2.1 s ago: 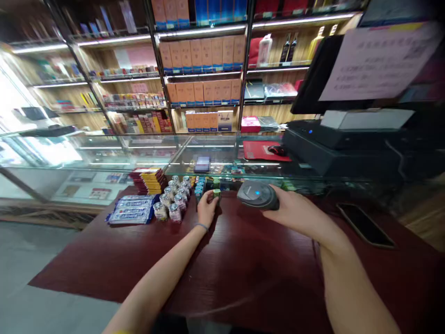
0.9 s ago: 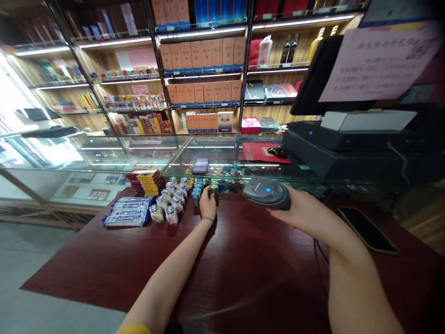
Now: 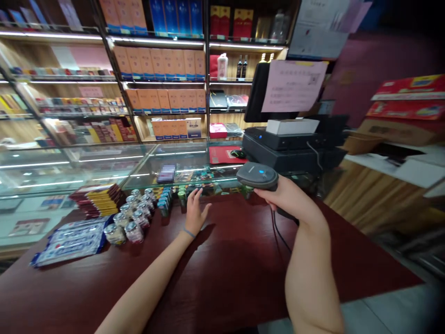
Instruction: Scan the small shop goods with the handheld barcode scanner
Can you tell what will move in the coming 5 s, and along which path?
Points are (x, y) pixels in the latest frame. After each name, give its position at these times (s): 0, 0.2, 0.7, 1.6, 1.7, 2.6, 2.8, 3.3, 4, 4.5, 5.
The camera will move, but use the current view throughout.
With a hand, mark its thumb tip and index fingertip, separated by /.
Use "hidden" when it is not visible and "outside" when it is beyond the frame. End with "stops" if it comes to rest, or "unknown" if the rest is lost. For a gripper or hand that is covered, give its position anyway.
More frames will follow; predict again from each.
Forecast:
gray handheld barcode scanner: (258, 175) (274, 173) (295, 171) (272, 170) (265, 171) (201, 217) (202, 217) (206, 209) (213, 202) (219, 198) (225, 192)
small green gum pack: hidden (251, 191) (254, 191) (209, 199) (205, 200) (178, 210) (178, 210) (177, 207) (180, 206) (182, 202) (182, 201)
left hand: (209, 203)/(203, 189) (231, 202)/(227, 188) (252, 198)/(251, 185) unknown
right hand: (255, 192)/(257, 186) (270, 188)/(275, 186) (289, 185)/(298, 189) (266, 185)/(276, 189) (260, 186)/(268, 190) (209, 228)/(207, 215) (210, 228)/(207, 218) (215, 222)/(211, 209) (220, 215)/(215, 202) (226, 212)/(219, 197) (229, 206)/(224, 193)

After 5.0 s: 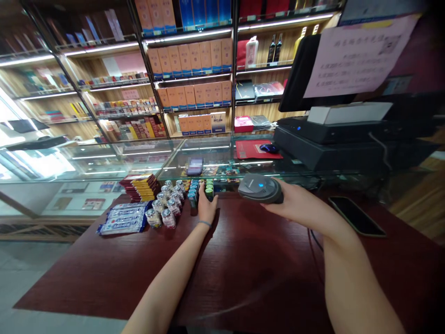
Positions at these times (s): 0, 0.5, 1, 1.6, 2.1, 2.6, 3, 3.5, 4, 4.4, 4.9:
gray handheld barcode scanner: (260, 188) (317, 169) (358, 170) (358, 164) (277, 176) (229, 210) (226, 216) (233, 206) (238, 200) (242, 199) (242, 198)
small green gum pack: hidden (292, 184) (291, 184) (281, 186) (224, 209) (200, 206) (202, 205) (205, 207) (208, 203) (208, 200) (208, 198)
left hand: (218, 195)/(206, 183) (251, 200)/(247, 186) (282, 192)/(281, 179) (275, 190)/(272, 183) (222, 205)/(221, 195) (201, 201)/(203, 194) (201, 200)/(204, 194) (206, 204)/(203, 197) (208, 206)/(207, 199) (209, 204)/(208, 194) (210, 203)/(206, 190)
right hand: (265, 204)/(259, 189) (312, 185)/(311, 178) (350, 186)/(351, 185) (344, 181)/(347, 181) (277, 192)/(276, 184) (238, 221)/(233, 207) (233, 227)/(232, 215) (241, 219)/(237, 205) (247, 215)/(243, 201) (250, 214)/(244, 199) (251, 214)/(245, 198)

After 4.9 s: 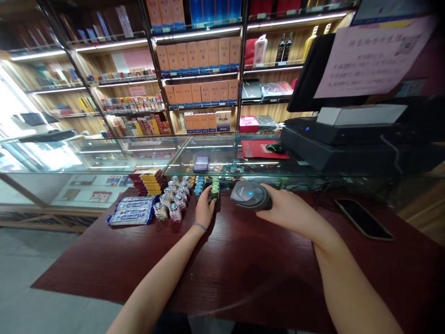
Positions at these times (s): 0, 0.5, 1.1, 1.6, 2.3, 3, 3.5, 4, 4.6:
gray handheld barcode scanner: (250, 195) (272, 181) (356, 168) (376, 169) (362, 165) (260, 178) (225, 214) (227, 216) (246, 192)
small green gum pack: hidden hidden hidden (285, 185) (274, 188) (208, 205) (197, 201) (197, 202) (206, 203)
left hand: (215, 200)/(212, 187) (222, 201)/(222, 193) (280, 192)/(280, 178) (286, 190)/(288, 180) (274, 190)/(273, 183) (205, 200)/(205, 192) (195, 195)/(197, 189) (195, 195)/(196, 189) (205, 202)/(201, 196)
right hand: (259, 211)/(252, 195) (279, 197)/(274, 185) (347, 186)/(353, 185) (364, 187)/(374, 189) (345, 181)/(359, 186) (257, 194)/(257, 182) (232, 226)/(226, 205) (234, 228)/(231, 216) (249, 205)/(245, 187)

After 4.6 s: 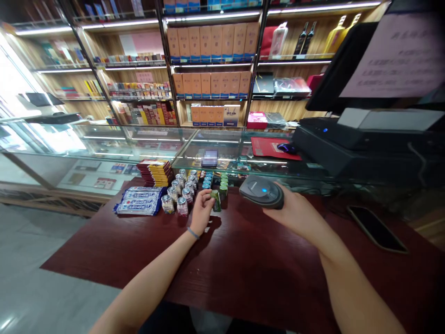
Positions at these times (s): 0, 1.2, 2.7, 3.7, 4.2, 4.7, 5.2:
gray handheld barcode scanner: (261, 192) (273, 186) (270, 186) (253, 207) (268, 193) (347, 176) (389, 179)
small green gum pack: (216, 199) (221, 195) (223, 193) (215, 194) (220, 194) (274, 194) (287, 187)
left hand: (215, 198)/(211, 192) (221, 197)/(223, 193) (225, 201)/(225, 189) (213, 189)/(213, 180) (219, 190)/(217, 182) (276, 194)/(269, 188) (289, 189)/(288, 183)
right hand: (265, 206)/(260, 188) (273, 202)/(270, 183) (271, 200)/(267, 186) (262, 222)/(258, 209) (275, 210)/(268, 193) (340, 192)/(344, 191) (373, 195)/(385, 199)

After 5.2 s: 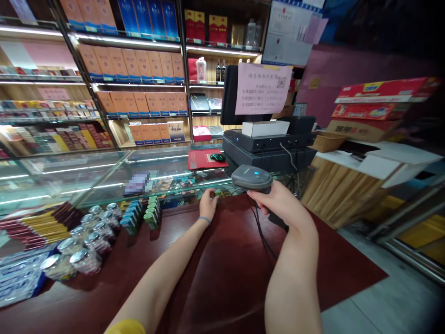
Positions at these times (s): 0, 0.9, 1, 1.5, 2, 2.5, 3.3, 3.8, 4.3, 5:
gray handheld barcode scanner: (252, 178) (248, 179) (248, 179) (236, 178) (174, 203) (170, 211) (160, 233) (192, 202) (246, 192) (258, 193)
small green gum pack: (150, 221) (150, 221) (150, 221) (150, 221) (150, 221) (151, 222) (134, 225) (146, 225) (195, 204) (217, 194)
left hand: (218, 196)/(216, 191) (216, 195)/(214, 194) (216, 195)/(214, 193) (190, 203)/(186, 195) (141, 226)/(137, 214) (152, 230)/(149, 216) (129, 222)/(134, 212) (140, 224)/(145, 215) (196, 206)/(193, 201) (219, 197)/(216, 193)
right hand: (247, 193)/(255, 194) (245, 194)/(251, 193) (245, 194)/(251, 193) (230, 195)/(240, 197) (174, 220)/(177, 213) (172, 227)/(170, 218) (168, 247)/(158, 231) (194, 216)/(194, 206) (242, 206)/(247, 209) (253, 205)/(257, 206)

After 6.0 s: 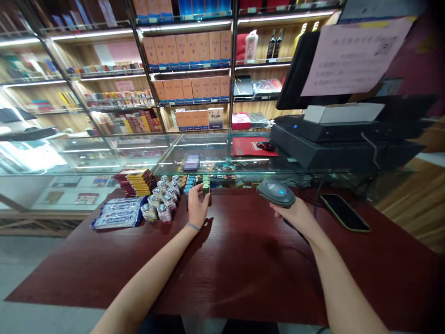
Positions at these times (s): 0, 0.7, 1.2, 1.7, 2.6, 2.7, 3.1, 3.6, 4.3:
gray handheld barcode scanner: (276, 193) (248, 205) (242, 210) (236, 219) (277, 192) (284, 191) (317, 187) (314, 187) (299, 188)
small green gum pack: (207, 192) (204, 194) (207, 198) (205, 196) (234, 200) (245, 197) (271, 192) (269, 183) (270, 187)
left hand: (209, 194)/(204, 185) (205, 196)/(204, 188) (206, 193)/(207, 186) (204, 192)/(206, 185) (234, 201)/(229, 194) (243, 200)/(240, 191) (267, 194)/(267, 189) (266, 188)/(264, 184) (243, 193)/(239, 183)
right hand: (270, 204)/(273, 205) (247, 218)/(244, 205) (243, 221)/(242, 208) (243, 231)/(239, 220) (275, 204)/(274, 189) (282, 201)/(281, 189) (309, 199)/(314, 199) (308, 199)/(312, 198) (289, 198)/(298, 206)

